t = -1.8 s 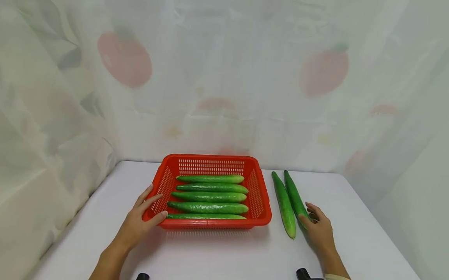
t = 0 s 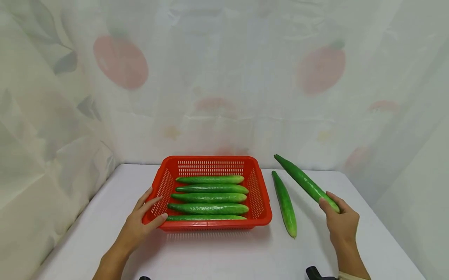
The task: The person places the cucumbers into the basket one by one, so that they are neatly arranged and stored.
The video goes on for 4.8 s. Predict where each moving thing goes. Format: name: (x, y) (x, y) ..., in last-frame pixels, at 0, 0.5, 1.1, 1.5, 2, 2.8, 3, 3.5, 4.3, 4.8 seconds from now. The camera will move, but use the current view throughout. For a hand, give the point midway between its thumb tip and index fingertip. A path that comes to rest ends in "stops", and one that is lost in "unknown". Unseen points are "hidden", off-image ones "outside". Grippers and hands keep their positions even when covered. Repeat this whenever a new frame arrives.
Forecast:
green cucumber: (307, 184) (302, 174) (274, 169) (255, 171) (234, 178) (213, 188) (211, 190) (209, 197) stops
right hand: (321, 196) (320, 188) (298, 180) (279, 178) (257, 180) (232, 185) (229, 187) (227, 190) (231, 185) (244, 185)

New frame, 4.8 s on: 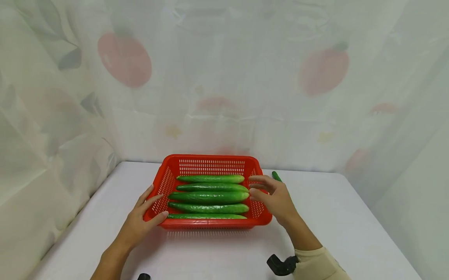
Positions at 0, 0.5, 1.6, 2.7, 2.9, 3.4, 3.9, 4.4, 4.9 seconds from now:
green cucumber: (285, 203) (285, 203) (285, 203) (285, 203) (286, 204) (286, 203) (291, 202) (297, 195) (300, 184)
right hand: (245, 185) (266, 189) (293, 203) (284, 217) (286, 218) (288, 218) (301, 215) (311, 211) (318, 200)

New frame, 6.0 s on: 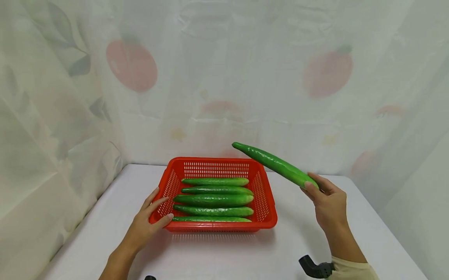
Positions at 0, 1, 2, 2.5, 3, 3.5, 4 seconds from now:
green cucumber: (276, 165) (235, 166) (221, 182) (218, 186) (219, 189) stops
right hand: (302, 178) (261, 172) (243, 180) (238, 181) (238, 180) (250, 176) (301, 165)

